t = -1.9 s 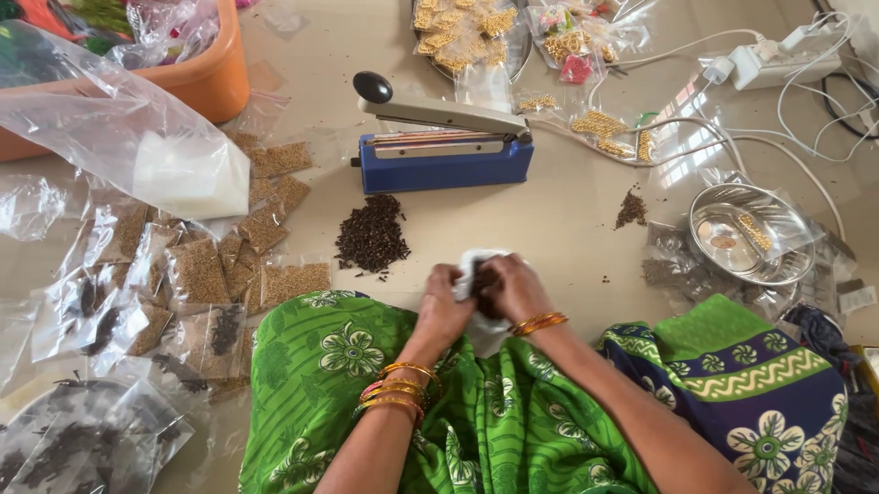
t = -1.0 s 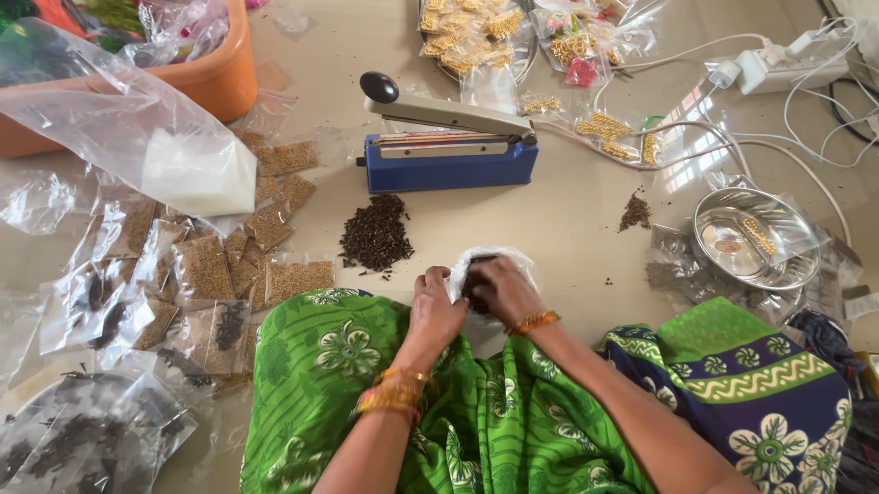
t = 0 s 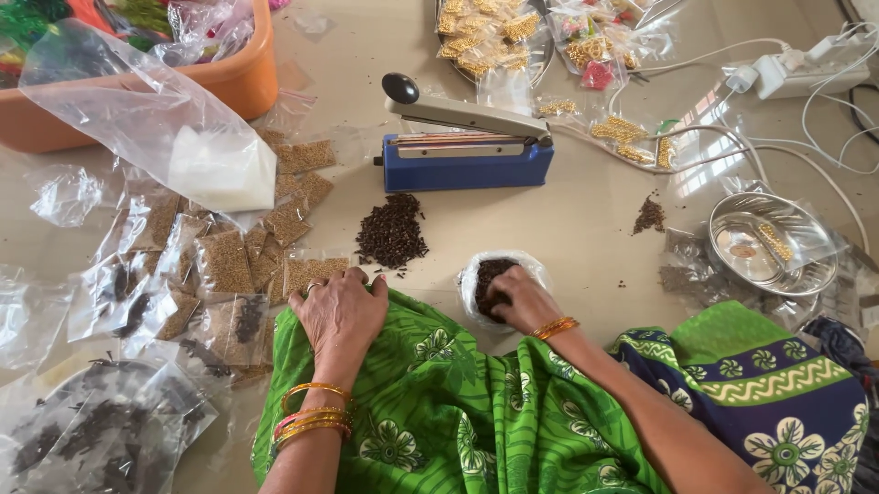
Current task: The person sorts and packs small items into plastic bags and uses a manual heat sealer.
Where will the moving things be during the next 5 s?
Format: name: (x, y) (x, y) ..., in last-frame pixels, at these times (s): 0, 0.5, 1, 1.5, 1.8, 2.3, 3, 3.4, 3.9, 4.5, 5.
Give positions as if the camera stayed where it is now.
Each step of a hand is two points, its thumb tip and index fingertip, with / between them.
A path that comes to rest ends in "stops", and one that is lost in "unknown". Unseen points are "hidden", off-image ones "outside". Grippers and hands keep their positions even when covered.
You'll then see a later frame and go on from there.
white plastic bag of cloves: (499, 287) (499, 287) (499, 287) (499, 287) (499, 287) (499, 287) (499, 287) (499, 287) (465, 305) (470, 287) (469, 288)
handful of cloves: hidden (506, 292) (544, 243) (532, 241) (532, 241) (532, 241) (480, 231) (432, 241) hidden hidden hidden
right hand: (494, 309)/(493, 291) (501, 302)/(501, 291) (570, 245)/(563, 230) (526, 284)/(520, 282) (565, 242)/(558, 242) (557, 237)/(556, 237) (476, 223)/(498, 202) (447, 205)/(450, 187) (497, 286)/(504, 285) (468, 292)/(463, 273) (449, 296)/(456, 276)

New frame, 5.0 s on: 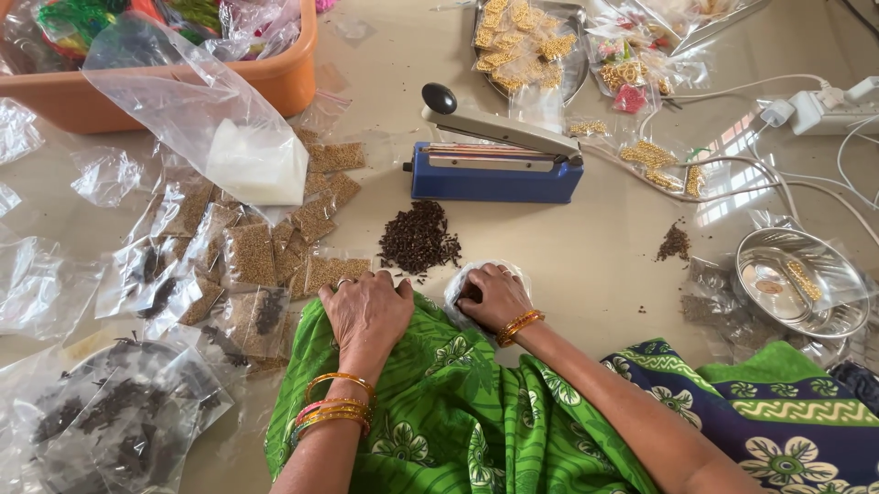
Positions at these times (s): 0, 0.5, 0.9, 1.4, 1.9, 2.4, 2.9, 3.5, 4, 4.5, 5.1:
handful of cloves: hidden hidden hidden hidden hidden (511, 292) (552, 263) (546, 266) (547, 258) (555, 256) (555, 256)
right hand: (464, 304)/(471, 285) (498, 330)/(504, 309) (493, 327)/(494, 316) (489, 337)/(487, 302) (494, 322)/(492, 311) (508, 301)/(507, 293) (597, 260)/(591, 250) (573, 275)/(559, 265) (544, 267)/(542, 264) (598, 251)/(598, 244) (545, 280)/(551, 271)

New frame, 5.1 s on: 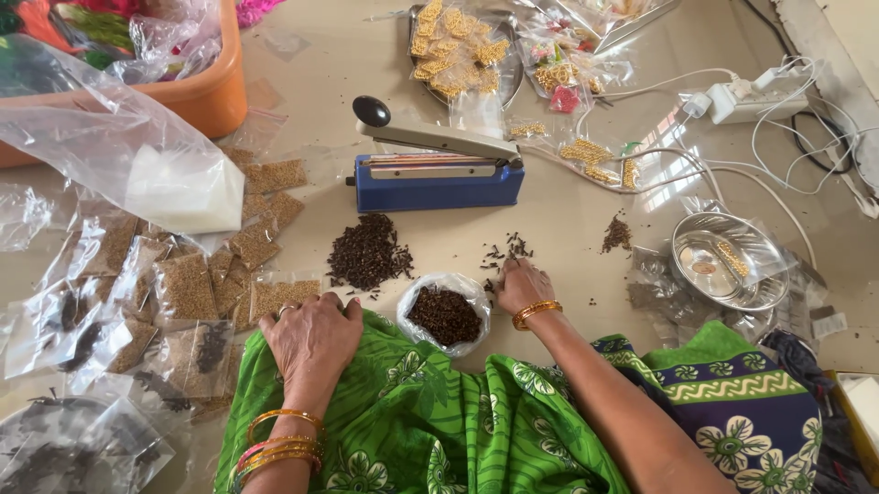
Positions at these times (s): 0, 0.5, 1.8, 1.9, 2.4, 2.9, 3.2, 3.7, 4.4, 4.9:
handful of cloves: (507, 258) (507, 258) (507, 258) (507, 258) (455, 261) (411, 266) (411, 266) hidden hidden hidden
right hand: (501, 285)/(507, 276) (584, 247)/(588, 236) (531, 250)/(524, 249) (556, 245)/(553, 241) (455, 245)/(467, 230) (466, 252)/(463, 261) (433, 255)/(435, 265) (488, 280)/(494, 272) (448, 332)/(446, 297) (451, 318)/(452, 296)

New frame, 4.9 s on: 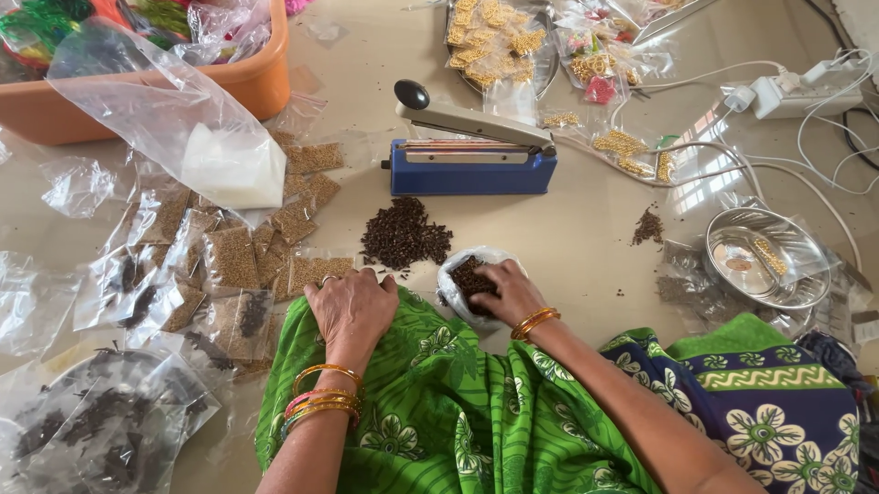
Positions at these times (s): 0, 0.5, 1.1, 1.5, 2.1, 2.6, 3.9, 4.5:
right hand: (475, 300)/(477, 279) (475, 300)/(473, 285) (489, 312)/(497, 286) (494, 313)/(502, 283) (480, 316)/(489, 281) (466, 311)/(461, 287) (558, 248)/(557, 242) (472, 306)/(477, 284)

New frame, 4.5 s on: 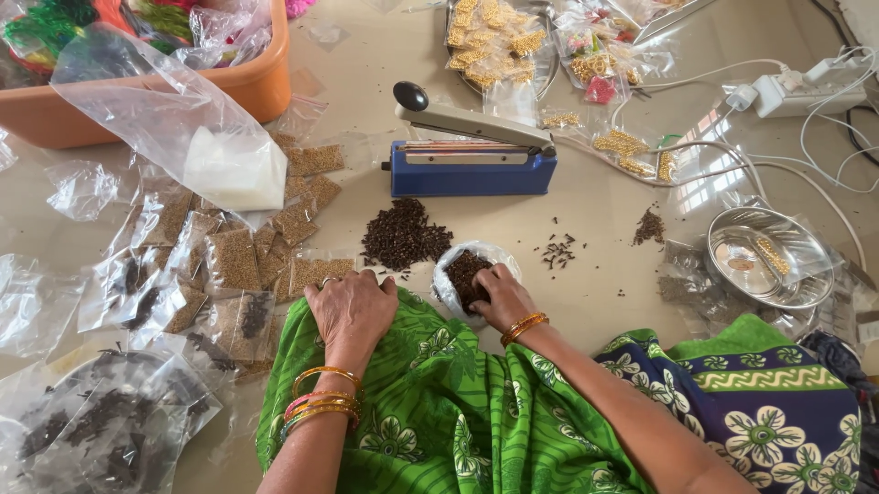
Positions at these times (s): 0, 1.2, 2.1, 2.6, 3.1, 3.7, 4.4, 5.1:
white plastic bag of cloves: (474, 279) (474, 279) (474, 279) (474, 279) (463, 285) (446, 279) (447, 289) (447, 289)
right hand: (474, 306)/(478, 285) (492, 274)/(494, 270) (593, 235)/(585, 229) (567, 256)/(559, 247) (489, 310)/(488, 279) (469, 332)/(462, 294) (564, 225)/(596, 213) (535, 222)/(545, 200)

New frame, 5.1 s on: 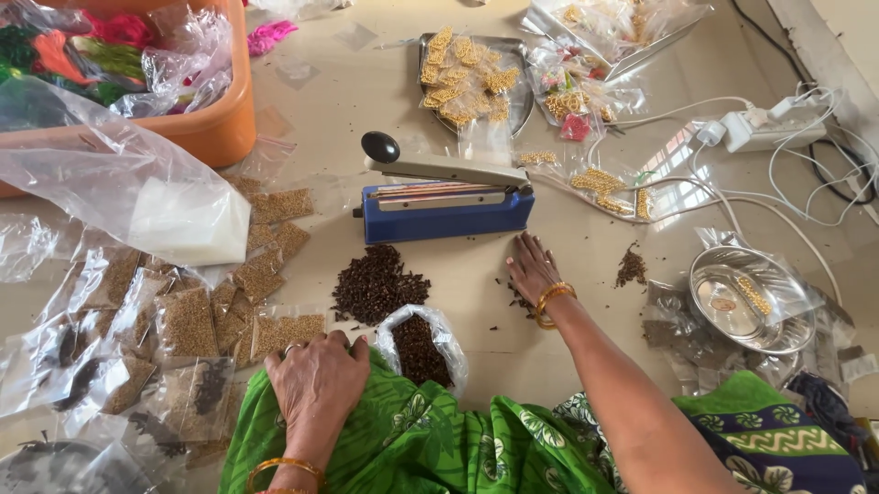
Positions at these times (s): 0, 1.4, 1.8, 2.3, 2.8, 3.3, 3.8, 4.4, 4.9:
white plastic bag of cloves: (420, 349) (421, 340) (436, 333) stops
handful of cloves: (519, 290) (413, 289) hidden hidden hidden hidden hidden hidden hidden
left hand: (361, 338)/(340, 358) (394, 358)/(394, 339) (399, 359)/(393, 349) (395, 359)/(390, 346) (392, 358)/(388, 349) (392, 356)/(383, 352) (390, 357)/(378, 355) (391, 356)/(379, 350) (389, 353)/(380, 345)
right hand: (510, 259)/(520, 235) (452, 341)/(464, 335) (480, 308)/(483, 302) (429, 343)/(420, 313) (423, 351)/(420, 334) (428, 353)/(429, 343) (427, 349)/(420, 331) (430, 347)/(430, 343) (529, 291)/(525, 284)

